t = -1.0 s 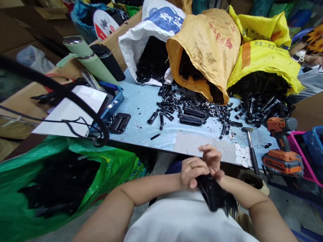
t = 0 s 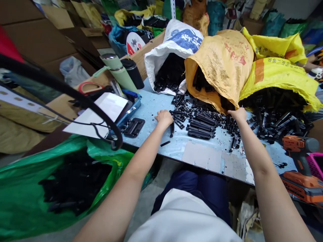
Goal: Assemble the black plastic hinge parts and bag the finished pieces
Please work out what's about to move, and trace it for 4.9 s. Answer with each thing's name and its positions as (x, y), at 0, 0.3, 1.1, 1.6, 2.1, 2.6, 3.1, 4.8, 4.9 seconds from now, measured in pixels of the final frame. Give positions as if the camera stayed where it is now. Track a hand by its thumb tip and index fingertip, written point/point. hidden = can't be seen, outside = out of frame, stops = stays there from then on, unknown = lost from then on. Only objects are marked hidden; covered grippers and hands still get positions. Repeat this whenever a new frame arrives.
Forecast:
long black plastic hinge housing: hidden (228, 129) (223, 154) (217, 158) (211, 161) (227, 158) (226, 156) (213, 154) (213, 154)
short black plastic hinge link: (165, 125) (165, 124) (201, 149) (207, 155) (211, 156) (216, 157) (213, 155) (206, 154) (206, 154)
left hand: (169, 118)/(167, 114) (163, 128)/(161, 125) (200, 152)/(202, 146) (211, 156)/(213, 149) (211, 139)/(216, 132) (217, 157)/(221, 151) (217, 155)/(220, 151) (226, 161)/(239, 166) (224, 167)/(231, 161)
right hand: (229, 114)/(235, 115) (231, 138)/(235, 138) (219, 155)/(223, 147) (218, 156)/(213, 145) (209, 170)/(202, 158) (228, 152)/(222, 140) (222, 157)/(218, 143) unknown

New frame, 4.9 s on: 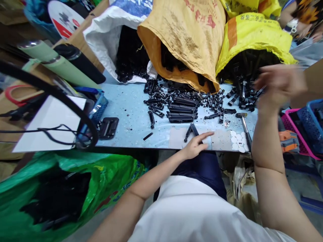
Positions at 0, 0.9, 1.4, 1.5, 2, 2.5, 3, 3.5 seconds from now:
long black plastic hinge housing: (195, 131) (188, 134) (186, 136) (185, 135) (186, 137) (199, 137) stops
short black plastic hinge link: (188, 134) (188, 134) (188, 134) (188, 134) (188, 134) (188, 134) (189, 141) (188, 141)
slim black plastic hinge arm: hidden (213, 132) (207, 140) (207, 140) (208, 139) (213, 144) (218, 144) (218, 144)
left hand: (207, 141)/(215, 134) (195, 136)/(195, 132) (201, 144)/(198, 132) (201, 146)/(197, 133) (200, 144)/(196, 135) (208, 105)/(210, 105) (185, 127)/(186, 128) (186, 131)/(188, 130)

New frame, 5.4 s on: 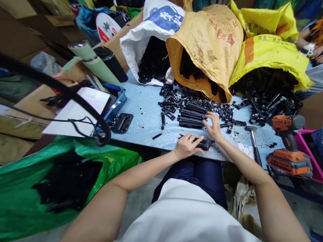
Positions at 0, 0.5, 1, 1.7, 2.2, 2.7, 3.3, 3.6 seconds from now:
long black plastic hinge housing: (198, 143) (189, 131) stops
long black plastic hinge housing: hidden (216, 87) (220, 146) (210, 145) (208, 143) (203, 158) (197, 141) (199, 145)
short black plastic hinge link: (163, 120) (165, 119) (166, 117) (199, 143) (203, 138) (195, 150) hidden hidden
slim black plastic hinge arm: hidden hidden hidden hidden hidden hidden (242, 123) (226, 136)
left hand: (204, 154)/(202, 139) (175, 111)/(168, 108) (175, 124)/(175, 119) (203, 143)/(207, 136) (202, 142)/(206, 132) (196, 150)/(198, 138) (207, 146)/(208, 131) (212, 140)/(210, 138)
right hand: (203, 121)/(204, 117) (218, 85)/(219, 87) (227, 156)/(224, 151) (211, 144)/(204, 134) (208, 147)/(206, 132) (223, 122)/(223, 120) (236, 127)/(236, 123) (237, 129)/(224, 121)

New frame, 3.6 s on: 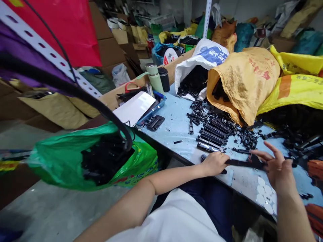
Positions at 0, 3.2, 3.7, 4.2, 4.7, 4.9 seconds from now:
slim black plastic hinge arm: (246, 164) (232, 180) stops
small hammer with black grip: (282, 188) (282, 188) (282, 188) (282, 188) (282, 188) (274, 189)
left hand: (229, 164)/(227, 161) (234, 144)/(236, 145) (236, 143)/(235, 144) (223, 155)/(222, 153) (201, 158)/(198, 155) (203, 160)/(200, 157)

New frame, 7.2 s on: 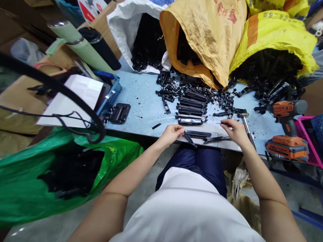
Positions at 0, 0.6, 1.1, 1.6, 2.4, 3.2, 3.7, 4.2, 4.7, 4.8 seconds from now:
long black plastic hinge housing: (198, 133) (198, 134) (201, 134) (200, 134) (200, 134) (199, 131) (200, 131) (201, 132) (198, 156) (198, 173)
slim black plastic hinge arm: (218, 139) (210, 139) (215, 138) (216, 139) (221, 137) (221, 133) (221, 133) (221, 137) (215, 165) (216, 185)
small hammer with black grip: (248, 131) (248, 131) (248, 131) (248, 131) (248, 131) (248, 132) (229, 147) (254, 137) stops
left hand: (188, 129)/(185, 131) (185, 134)/(190, 131) (204, 141)/(206, 131) (203, 129)/(195, 131) (202, 126)/(195, 130) (203, 132)/(205, 130) (199, 135)/(205, 131) (204, 130)/(198, 130) (199, 149)/(191, 151) (195, 159)/(192, 164)
right hand: (221, 125)/(219, 123) (209, 135)/(208, 136) (213, 142)/(216, 133) (206, 142)/(213, 133) (207, 139)/(206, 129) (246, 130)/(248, 132) (229, 149)/(229, 157) (231, 135)/(235, 128) (223, 172)/(223, 160) (227, 188)/(224, 174)

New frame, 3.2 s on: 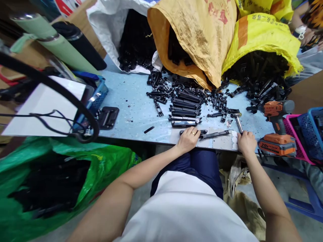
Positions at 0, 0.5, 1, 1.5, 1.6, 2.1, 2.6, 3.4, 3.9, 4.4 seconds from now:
long black plastic hinge housing: (194, 133) (195, 133) (196, 134) (194, 160) (194, 178) (207, 192) (182, 131) (177, 130) stops
slim black plastic hinge arm: (216, 134) (216, 134) (216, 138) (210, 168) (213, 189) (219, 196) hidden hidden hidden hidden
small hammer with black grip: (242, 132) (224, 147) (247, 137) stops
orange cordless impact driver: (278, 126) (278, 126) (278, 126) (278, 126) (278, 126) (278, 126) (280, 129) (279, 133) (246, 104) (205, 69)
left hand: (198, 134)/(199, 132) (193, 137)/(200, 132) (199, 131)/(192, 132) (194, 153)/(186, 155) (190, 165)/(187, 168) (195, 186)/(212, 169) (189, 136)/(184, 128) (196, 128)/(191, 116) (207, 111)/(196, 98) (207, 112)/(198, 99)
right hand: (239, 129)/(241, 132) (224, 150)/(225, 158) (225, 135)/(229, 129) (219, 175)/(218, 161) (224, 192)/(220, 176) unknown

